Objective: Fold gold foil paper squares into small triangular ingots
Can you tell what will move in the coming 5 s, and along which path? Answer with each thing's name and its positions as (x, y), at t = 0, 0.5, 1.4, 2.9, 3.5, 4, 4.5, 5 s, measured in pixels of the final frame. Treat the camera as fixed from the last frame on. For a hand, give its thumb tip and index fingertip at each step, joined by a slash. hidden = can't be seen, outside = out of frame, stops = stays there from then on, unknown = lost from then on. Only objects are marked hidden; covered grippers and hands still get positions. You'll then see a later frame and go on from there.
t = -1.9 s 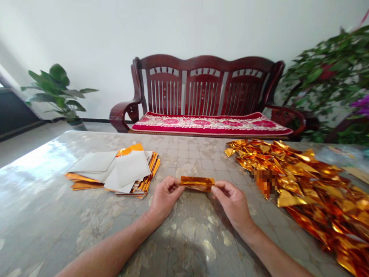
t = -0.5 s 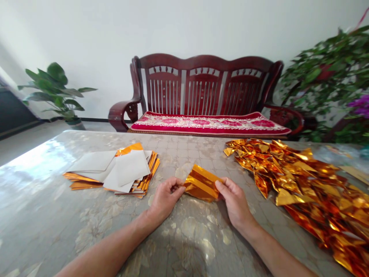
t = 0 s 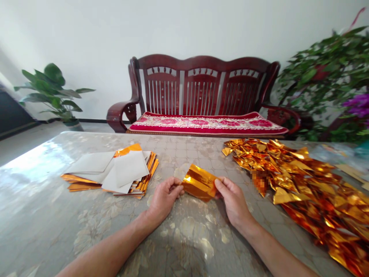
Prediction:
gold foil paper sheet: (199, 183) (196, 178) (195, 189) (195, 190) (196, 189) (195, 187) (194, 185) (195, 184)
left hand: (183, 186)/(182, 188) (180, 190)/(184, 181) (185, 194)/(185, 198) (180, 198)/(182, 197) (187, 206)/(194, 200) (187, 198)/(191, 192) (185, 191)/(187, 189) (186, 192)/(187, 187)
right hand: (215, 179)/(213, 185) (212, 187)/(209, 188) (206, 194)/(203, 196) stops

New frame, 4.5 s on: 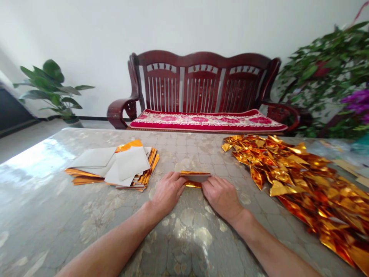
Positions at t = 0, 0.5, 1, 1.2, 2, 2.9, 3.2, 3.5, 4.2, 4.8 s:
gold foil paper sheet: (194, 178) (195, 178) (196, 183) (196, 183) (197, 186) (197, 185) (196, 188) (196, 188) (195, 190) (195, 192)
left hand: (185, 184)/(187, 182) (186, 185)/(187, 181) (185, 180)/(185, 184) (186, 182)/(187, 178) (188, 184)/(189, 181) (188, 181)/(187, 179) (185, 180)/(186, 183) (186, 181)/(185, 179) (186, 181)/(187, 174) (185, 181)/(188, 182)
right hand: (205, 185)/(205, 189) (206, 186)/(204, 188) (204, 184)/(202, 183) (205, 182)/(203, 185) (204, 189)/(199, 189) (207, 183)/(204, 185) (206, 185)/(203, 190) (206, 184)/(200, 182) (205, 186)/(200, 188) (205, 187)/(201, 190)

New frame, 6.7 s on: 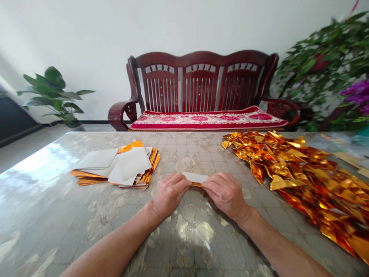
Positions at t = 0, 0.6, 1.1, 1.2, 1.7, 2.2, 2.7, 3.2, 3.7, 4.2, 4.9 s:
gold foil paper sheet: (195, 180) (193, 183) (193, 183) (193, 183) (193, 184) (197, 191) (194, 203) (195, 203) (193, 202) (191, 196) (192, 190)
left hand: (190, 185)/(191, 187) (182, 203)/(184, 201) (184, 209)/(188, 198) (185, 211)/(189, 200) (185, 211)/(185, 205) (183, 197)/(187, 193) (188, 191)/(195, 186) (191, 191)/(187, 190) (189, 193)/(187, 190) (185, 183)/(183, 177) (179, 199)/(185, 187)
right hand: (205, 186)/(203, 186) (205, 195)/(199, 195) (203, 198)/(193, 194) (202, 199)/(192, 195) (211, 193)/(203, 197) (201, 213)/(196, 217) (208, 191)/(199, 194) (206, 189)/(197, 191) (208, 189)/(197, 189) (207, 188)/(199, 190) (205, 202)/(200, 187)

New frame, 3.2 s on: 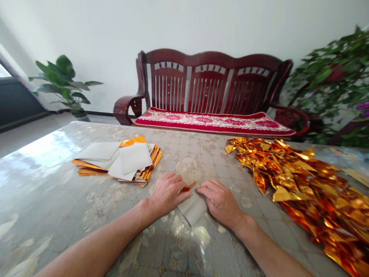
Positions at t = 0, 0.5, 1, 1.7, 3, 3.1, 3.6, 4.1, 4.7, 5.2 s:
gold foil paper sheet: (193, 205) (191, 205) (190, 198) (191, 192) (191, 186) (191, 185) (190, 184) (194, 184) stops
left hand: (190, 193)/(186, 191) (188, 194)/(186, 191) (184, 184)/(183, 178) (177, 200)/(184, 188) (178, 182)/(178, 184) (178, 182)/(178, 183) (179, 181)/(181, 181) (183, 189)/(183, 190) (182, 193)/(184, 193) (182, 189)/(185, 190)
right hand: (206, 193)/(196, 193) (208, 192)/(197, 192) (207, 192)/(198, 192) (203, 206)/(199, 190) (204, 183)/(203, 186) (204, 184)/(204, 187) (204, 183)/(204, 184) (210, 185)/(203, 183) (197, 196)/(192, 190) (198, 194)/(193, 192)

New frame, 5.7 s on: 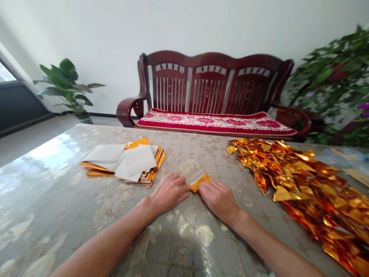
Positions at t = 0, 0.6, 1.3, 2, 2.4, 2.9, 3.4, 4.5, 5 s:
gold foil paper sheet: (198, 182) (193, 185) (192, 181) (191, 181) (190, 182) (190, 182) (190, 182) (194, 180) (194, 180)
left hand: (189, 194)/(187, 191) (188, 189)/(187, 191) (175, 185)/(186, 186) (177, 185)/(185, 188) (179, 186)/(185, 190) (180, 186)/(185, 191) (182, 188)/(186, 188) (185, 194)/(185, 192) (184, 195)/(186, 194)
right hand: (201, 189)/(202, 193) (193, 188)/(194, 189) (194, 182)/(195, 186) (195, 182)/(196, 186) (194, 183)/(195, 187) (193, 183)/(195, 186) (193, 183)/(195, 186) (202, 182)/(204, 188) (200, 182)/(202, 186)

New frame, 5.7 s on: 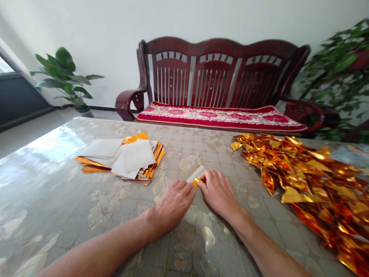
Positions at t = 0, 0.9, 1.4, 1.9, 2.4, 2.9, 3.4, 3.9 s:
gold foil paper sheet: (196, 178) (199, 185) (201, 188) (203, 189) (203, 190) stops
left hand: (191, 198)/(193, 195) (199, 195)/(201, 192) (203, 207)/(205, 199) (199, 210)/(204, 196) (198, 208)/(204, 196) (198, 208)/(203, 196) stops
right hand: (200, 181)/(202, 181) (203, 184)/(202, 185) (205, 176)/(206, 175) (204, 177)/(202, 173) (203, 178)/(200, 180) (201, 179)/(198, 180) stops

